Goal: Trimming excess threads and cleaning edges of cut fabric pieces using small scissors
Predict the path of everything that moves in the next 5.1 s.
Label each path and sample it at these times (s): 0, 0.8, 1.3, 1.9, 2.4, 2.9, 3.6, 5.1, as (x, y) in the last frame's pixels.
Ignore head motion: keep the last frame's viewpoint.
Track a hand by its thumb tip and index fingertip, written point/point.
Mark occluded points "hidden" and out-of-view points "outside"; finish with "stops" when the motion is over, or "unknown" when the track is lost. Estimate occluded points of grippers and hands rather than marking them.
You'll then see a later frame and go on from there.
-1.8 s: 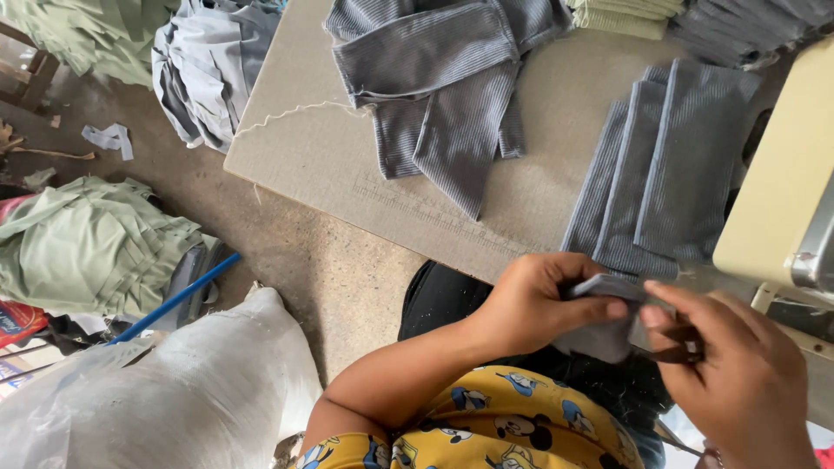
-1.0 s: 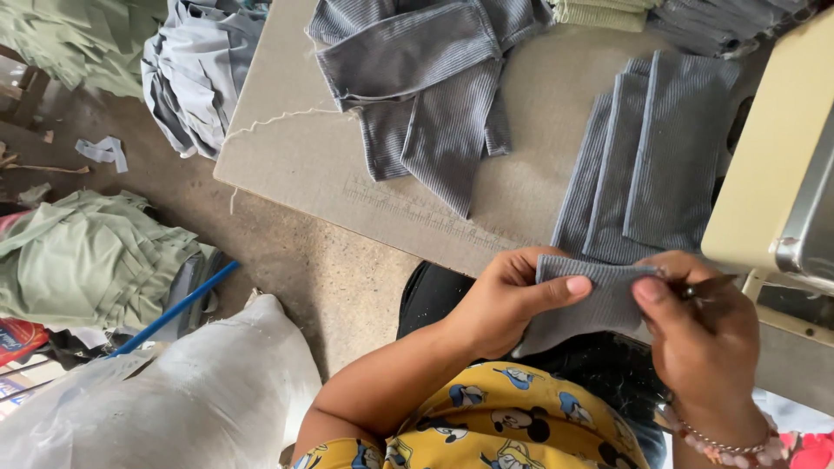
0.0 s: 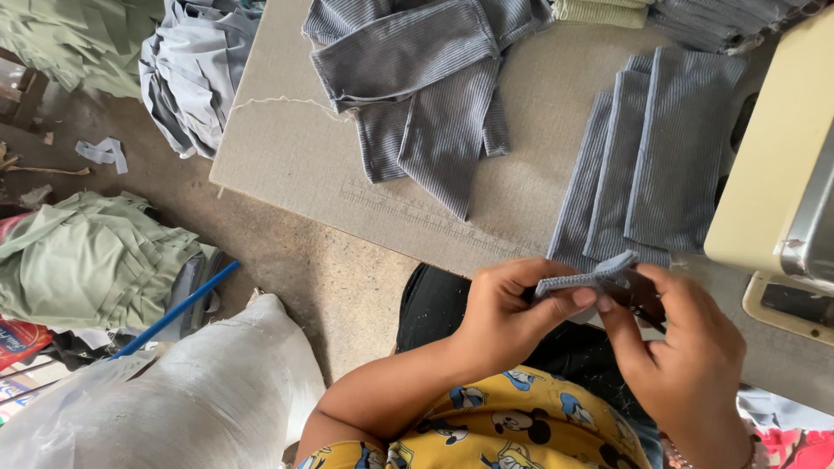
small dark thread snips: (645, 310) (659, 318) (718, 352) (793, 395) (752, 385) (682, 313) (651, 300) (658, 343)
gray ribbed fabric piece: (593, 284) (581, 287) (581, 287) (618, 296) (612, 303) (608, 310) (603, 319) (597, 299)
left hand: (586, 295)/(583, 283) (588, 293)/(579, 296) (573, 279)/(561, 282) (611, 292)/(602, 298) (612, 303)/(559, 313) (587, 293)/(588, 298) (592, 305)/(598, 294) (592, 296)/(583, 289)
right hand: (606, 299)/(633, 274) (613, 287)/(611, 286) (781, 341)/(817, 362) (722, 347)/(731, 322) (679, 349)/(675, 361) (641, 297)/(683, 267) (648, 290)/(654, 275) (626, 291)/(631, 281)

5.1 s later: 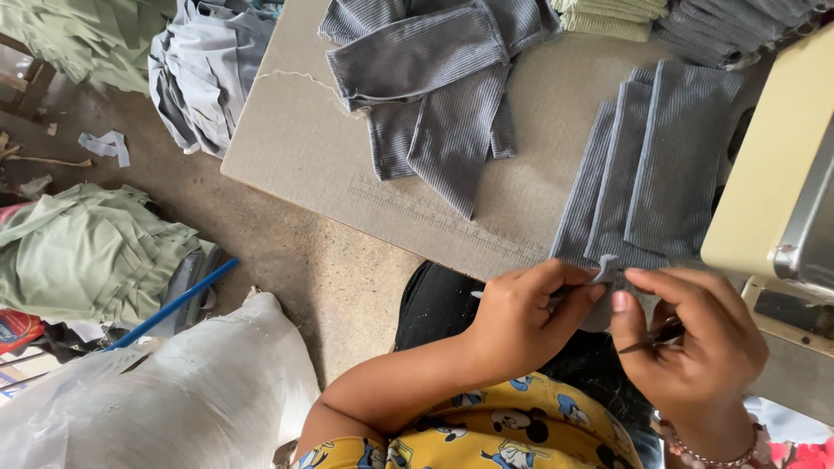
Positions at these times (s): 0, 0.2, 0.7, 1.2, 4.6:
small dark thread snips: (658, 336) (662, 333) (687, 397) (721, 308) hidden
gray ribbed fabric piece: (599, 293) (600, 293) (612, 292) (566, 243) (699, 179)
left hand: (595, 291)/(586, 285) (593, 291)/(585, 285) (587, 280)/(583, 277) (465, 237)/(441, 211) (455, 65)/(453, 41)
right hand: (628, 285)/(632, 276) (631, 280)/(629, 285) (636, 391)/(629, 394) (646, 318)/(661, 278) unknown

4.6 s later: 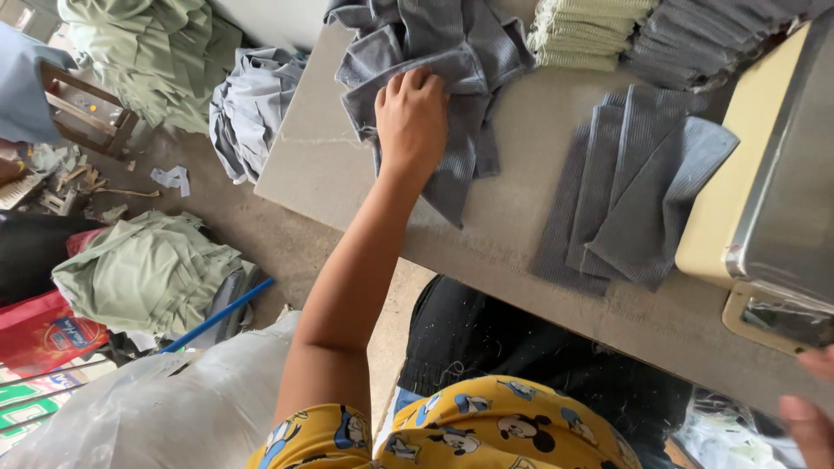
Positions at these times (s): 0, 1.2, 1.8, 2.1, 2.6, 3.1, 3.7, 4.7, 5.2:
small dark thread snips: hidden (634, 227) (535, 242) (526, 247) (647, 265) (664, 320) (683, 292) (623, 286) (616, 286)
gray ribbed fabric piece: (414, 91) (507, 236) (471, 279) (485, 291) (529, 318) (573, 344) (571, 297) (526, 270) (525, 271)
gray ribbed fabric piece: (452, 163) (482, 281) (471, 196) (480, 192) (399, 128) (411, 146) stops
left hand: (443, 98)/(441, 78) (476, 293)/(462, 223) (471, 304)/(457, 199) (480, 313)/(479, 205) (483, 198)/(434, 100) (539, 322)/(519, 219) (550, 281)/(551, 290) (538, 260)/(540, 278) (539, 263)/(546, 277)

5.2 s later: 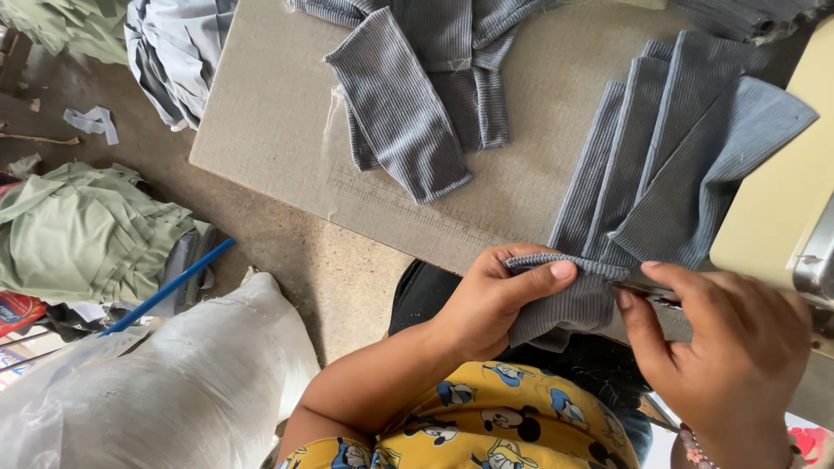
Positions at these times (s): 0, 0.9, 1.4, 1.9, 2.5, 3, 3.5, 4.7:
small dark thread snips: (652, 293) (754, 336) (720, 335) (708, 336) (690, 322) (761, 325) (745, 344) (662, 362)
gray ribbed fabric piece: (567, 297) (581, 292) (590, 295) (589, 294) (578, 303) (611, 305) (609, 315) (590, 315)
left hand: (568, 270)/(574, 285) (577, 273)/(579, 286) (583, 282)/(584, 279) (586, 283)/(584, 277) (546, 248)/(554, 296) (567, 297)/(562, 289) (570, 304)/(579, 288) (591, 315)/(581, 318)
right hand: (633, 282)/(652, 270) (694, 313)/(725, 283) (663, 306)/(659, 306) (744, 325)/(732, 318) (626, 310)/(637, 293) (670, 305)/(675, 293) (660, 314)/(672, 307) (621, 300)/(622, 288)

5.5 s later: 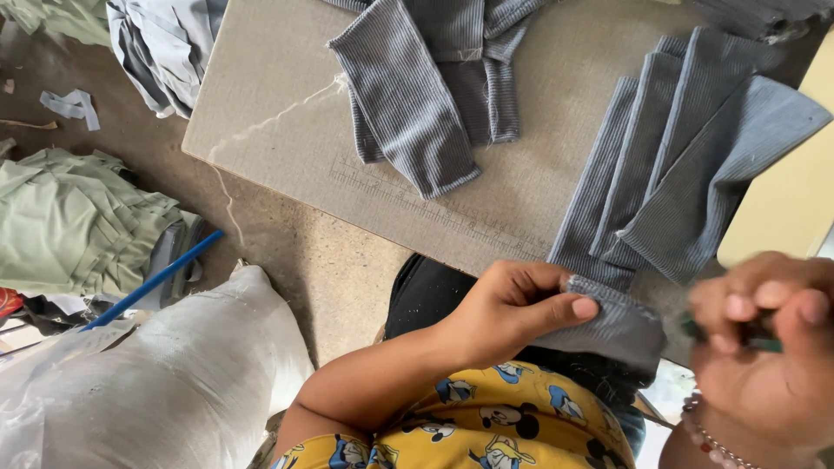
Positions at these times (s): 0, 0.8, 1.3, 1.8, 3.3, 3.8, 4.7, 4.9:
small dark thread snips: (736, 339) (668, 302) (673, 306) (770, 379) hidden (781, 411) (759, 333) (755, 323)
gray ribbed fabric piece: (612, 326) (603, 298) (613, 295) (575, 275) (580, 278) (562, 271) (617, 344) (614, 342)
left hand: (591, 307)/(581, 322) (585, 298)/(587, 292) (596, 303)/(601, 280) (556, 259)/(553, 248) (555, 250)/(552, 261) (540, 236)/(540, 244) (606, 319)/(590, 305) (615, 326)/(615, 302)
right hand: (784, 310)/(761, 309) (638, 303)/(667, 281) (640, 305)/(672, 280) (795, 333)/(822, 339) (726, 367)/(757, 362) (701, 384)/(726, 390) (669, 305)/(675, 286) (676, 299)/(691, 279)

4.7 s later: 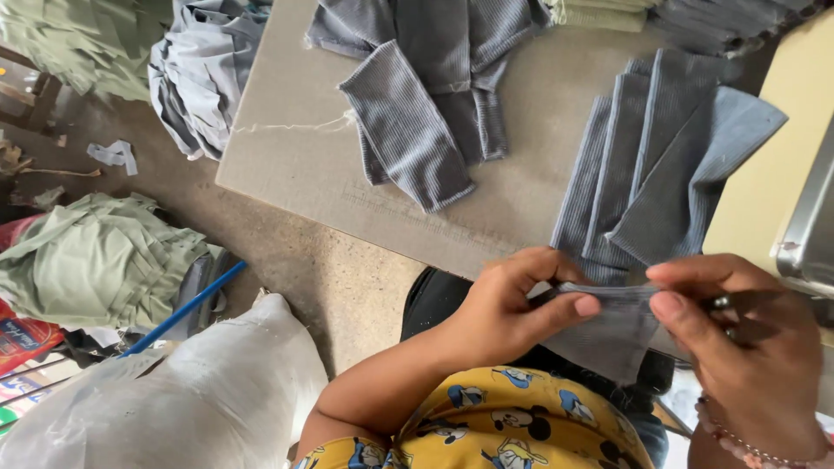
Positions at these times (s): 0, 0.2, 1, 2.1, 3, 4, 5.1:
small dark thread snips: (736, 310) (732, 301) (654, 298) (716, 320) hidden (699, 303) (653, 295)
gray ribbed fabric piece: (606, 328) (605, 327) (580, 302) (585, 288) (579, 287) (599, 287) (584, 285)
left hand: (591, 303)/(578, 293) (601, 310)/(602, 290) (579, 282)/(589, 276) (578, 267)/(583, 261) (571, 256)/(576, 249) (565, 273)/(559, 276) (594, 286)/(580, 299)
right hand: (652, 290)/(657, 273) (659, 284)/(671, 265) (636, 288)/(658, 271) (657, 300)/(682, 269) (801, 336)/(781, 292) (640, 311)/(679, 231) (635, 292)/(644, 283)

